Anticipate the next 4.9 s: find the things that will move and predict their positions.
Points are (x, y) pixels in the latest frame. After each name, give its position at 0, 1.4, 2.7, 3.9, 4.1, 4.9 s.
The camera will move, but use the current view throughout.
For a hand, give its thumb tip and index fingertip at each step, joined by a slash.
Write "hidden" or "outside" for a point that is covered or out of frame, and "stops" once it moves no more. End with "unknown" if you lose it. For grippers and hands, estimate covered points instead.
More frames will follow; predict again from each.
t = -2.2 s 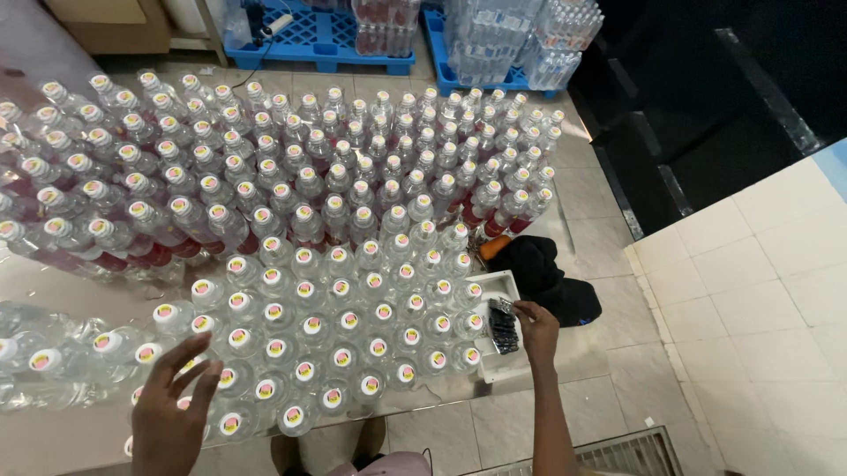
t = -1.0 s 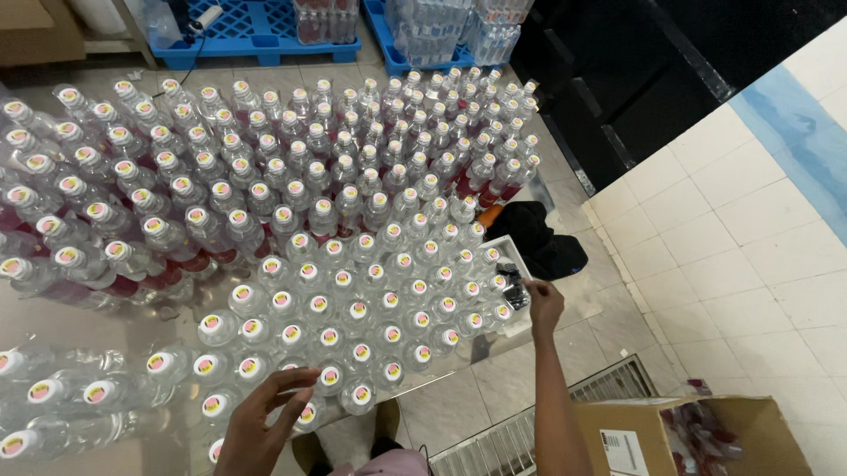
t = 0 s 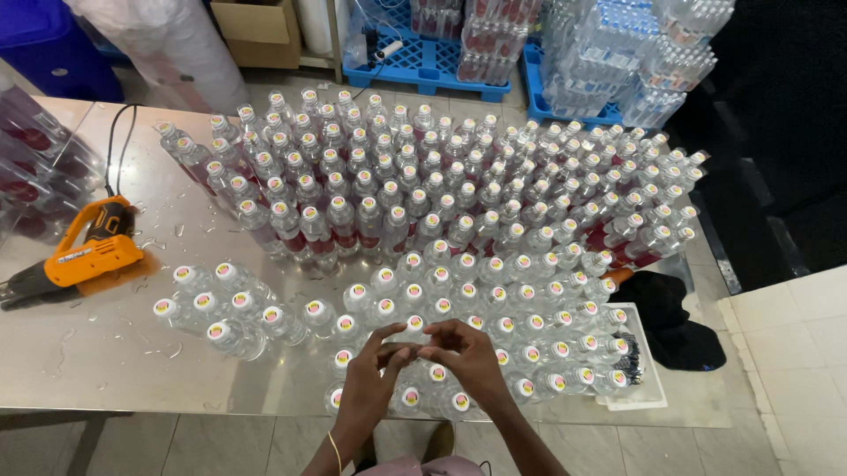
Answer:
clear plastic shrink band: (416, 348) (423, 287) hidden hidden hidden hidden
clear plastic shrink band: hidden hidden (632, 356) (455, 371) (416, 362) (417, 322)
left hand: (408, 350)/(406, 328) (414, 301)/(423, 278) (398, 308)/(398, 283) (451, 386)/(452, 367) (414, 372)/(415, 361) (416, 334)/(419, 308)
right hand: (420, 351)/(426, 334) (422, 302)/(427, 296) (627, 363)/(635, 353) (453, 380)/(446, 350) (421, 372)/(424, 351) (429, 324)/(424, 305)

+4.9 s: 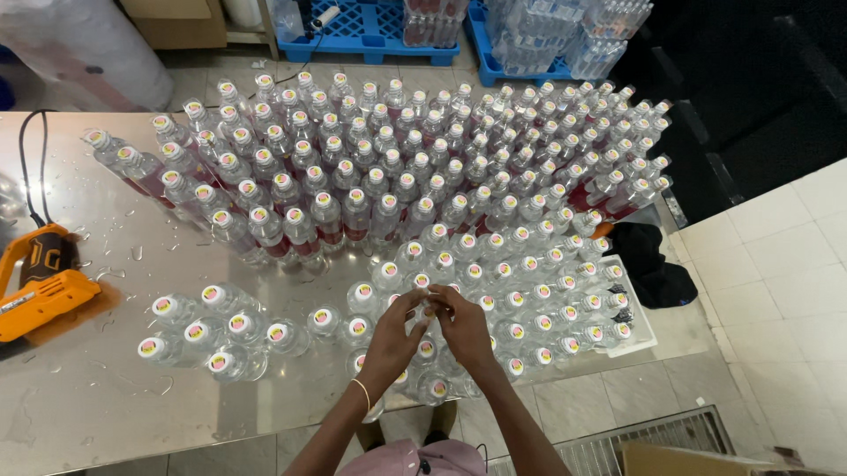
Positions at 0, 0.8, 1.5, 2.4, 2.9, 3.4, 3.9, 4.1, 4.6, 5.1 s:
clear plastic shrink band: hidden hidden hidden (626, 311) (651, 303) (526, 380) (439, 361) (440, 322) (390, 374) (387, 369)
clear plastic shrink band: hidden hidden hidden hidden hidden hidden (419, 409) (371, 401) hidden hidden
left hand: (427, 321)/(425, 294) (421, 310)/(432, 303) (403, 342)/(426, 309) (409, 332)/(404, 300) (424, 366)/(415, 340) (541, 390)/(532, 354) (410, 400)/(424, 385) (367, 391)/(381, 378) (386, 386)/(382, 362) (384, 377)/(380, 363)
right hand: (436, 308)/(428, 289) (441, 311)/(429, 293) (653, 318)/(650, 306) (624, 312)/(632, 302) (651, 303)/(656, 308) (522, 386)/(524, 382) (445, 371)/(444, 353) (441, 338)/(444, 316) (399, 368)/(390, 357) (395, 365)/(387, 352)

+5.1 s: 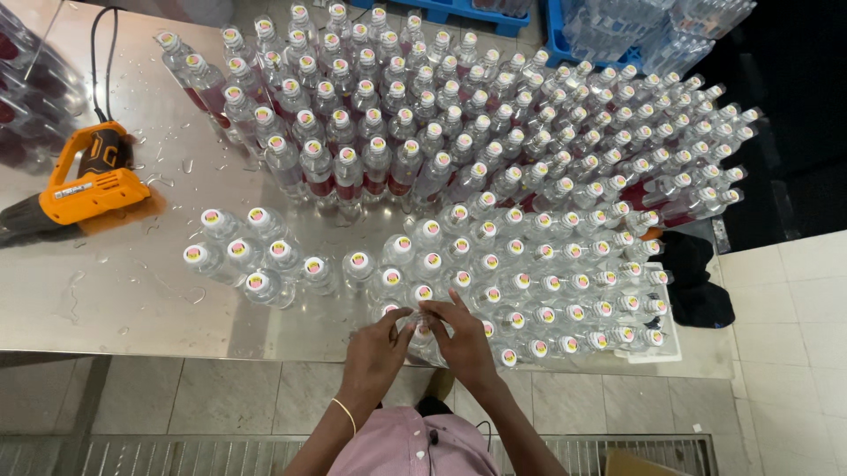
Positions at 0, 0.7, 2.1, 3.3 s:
clear plastic shrink band: hidden hidden (393, 345) (386, 360)
left hand: (412, 326)/(410, 312) (417, 338)/(415, 322) (399, 347)/(397, 313) (379, 367)/(374, 344)
right hand: (427, 317)/(421, 302) (431, 337)/(419, 324) (401, 355)/(407, 329) (391, 359)/(386, 350)

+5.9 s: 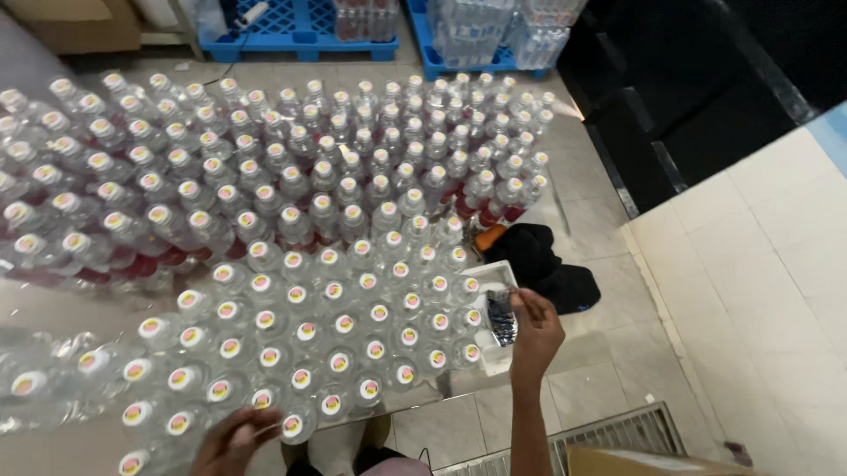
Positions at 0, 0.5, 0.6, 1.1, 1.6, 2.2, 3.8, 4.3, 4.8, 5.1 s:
clear plastic shrink band: (511, 292) (206, 442) (176, 452) (86, 435) (96, 404) (124, 415) hidden hidden hidden hidden
clear plastic shrink band: hidden hidden hidden hidden hidden hidden hidden (512, 294) (271, 416) (215, 432)
left hand: (268, 429)/(277, 409) (208, 445)/(223, 414) (188, 455)/(201, 428) (84, 447)/(86, 422) (88, 424)/(90, 399) (127, 433)/(123, 405) unknown
right hand: (508, 303)/(516, 295) (218, 465)/(201, 460) (196, 462)/(186, 455) (91, 450)/(97, 419) (105, 401)/(103, 384) (123, 425)/(116, 408) (504, 311)/(500, 298) (511, 293)/(516, 292) (271, 441)/(267, 434) (222, 439)/(223, 412)

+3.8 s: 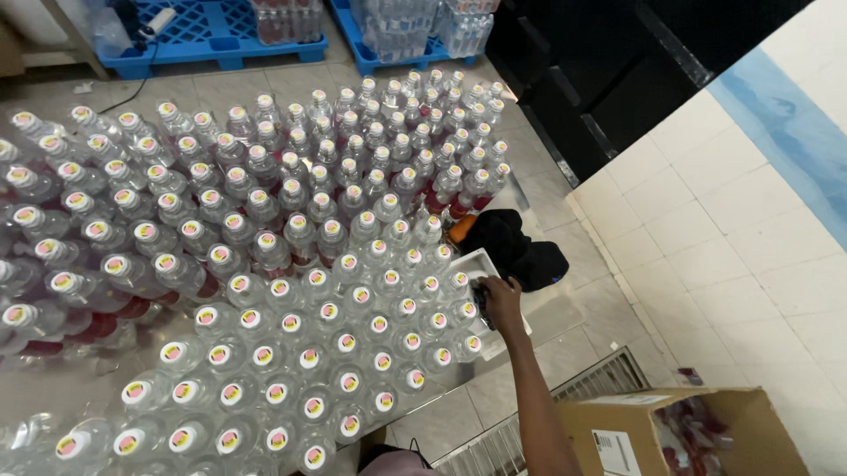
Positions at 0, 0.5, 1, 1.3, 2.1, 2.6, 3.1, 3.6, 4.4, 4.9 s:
clear plastic shrink band: hidden (494, 274) (298, 439) (244, 469) (132, 432) (138, 421) (148, 419) (159, 423) hidden hidden
right hand: (484, 292)/(479, 281) (493, 274)/(496, 271) (308, 463)/(303, 457) (256, 474)/(250, 447) (152, 424)/(139, 414) (143, 421)/(135, 409) (158, 418)/(140, 409) (164, 442)/(144, 431) (491, 330)/(494, 322) (487, 299)/(478, 282)

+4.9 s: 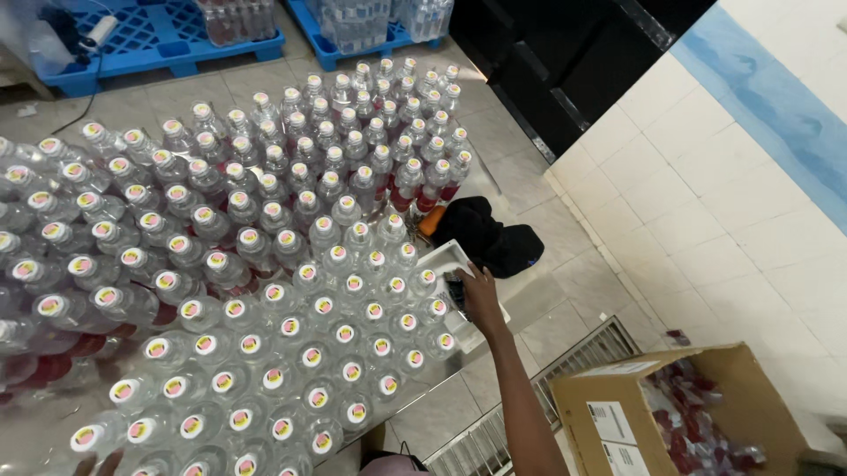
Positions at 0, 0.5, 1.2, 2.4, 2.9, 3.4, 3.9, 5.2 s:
clear plastic shrink band: hidden (447, 279) (277, 420) (84, 434) (121, 417) hidden hidden hidden
right hand: (465, 286)/(454, 270) (452, 283)/(447, 278) (286, 430)/(283, 427) (99, 418)/(79, 411) (135, 422)/(120, 404) (385, 322)/(387, 305) (457, 285)/(446, 270) outside/(133, 465)

